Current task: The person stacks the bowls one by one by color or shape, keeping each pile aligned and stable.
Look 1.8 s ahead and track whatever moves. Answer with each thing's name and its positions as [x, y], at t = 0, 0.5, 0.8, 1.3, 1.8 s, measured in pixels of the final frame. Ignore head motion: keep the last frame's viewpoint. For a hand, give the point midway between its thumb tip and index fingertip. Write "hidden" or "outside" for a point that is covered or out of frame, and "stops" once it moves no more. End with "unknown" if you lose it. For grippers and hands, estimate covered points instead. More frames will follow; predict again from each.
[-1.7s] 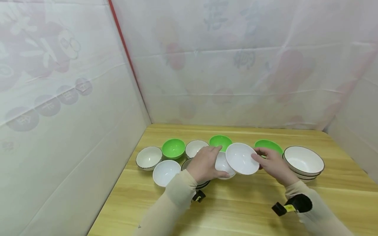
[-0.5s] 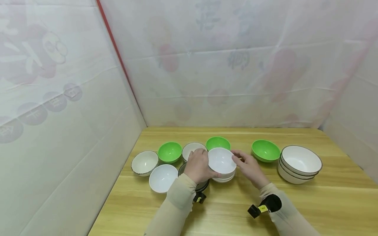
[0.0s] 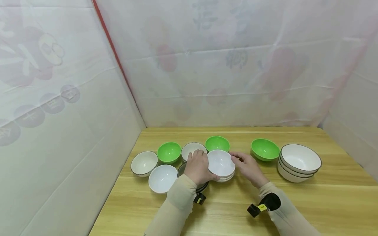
left hand: [215, 169] [216, 170] [216, 171] [216, 169] [205, 158]
right hand: [234, 156] [233, 157] [233, 157] [233, 158] [231, 167]

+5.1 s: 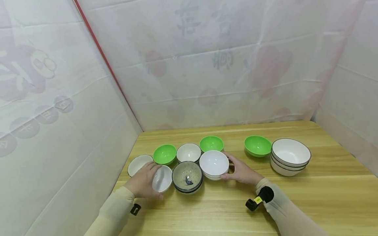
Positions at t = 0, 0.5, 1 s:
plain white bowl: [158, 178] [158, 171] [169, 161]
left hand: [163, 183] [162, 175] [173, 164]

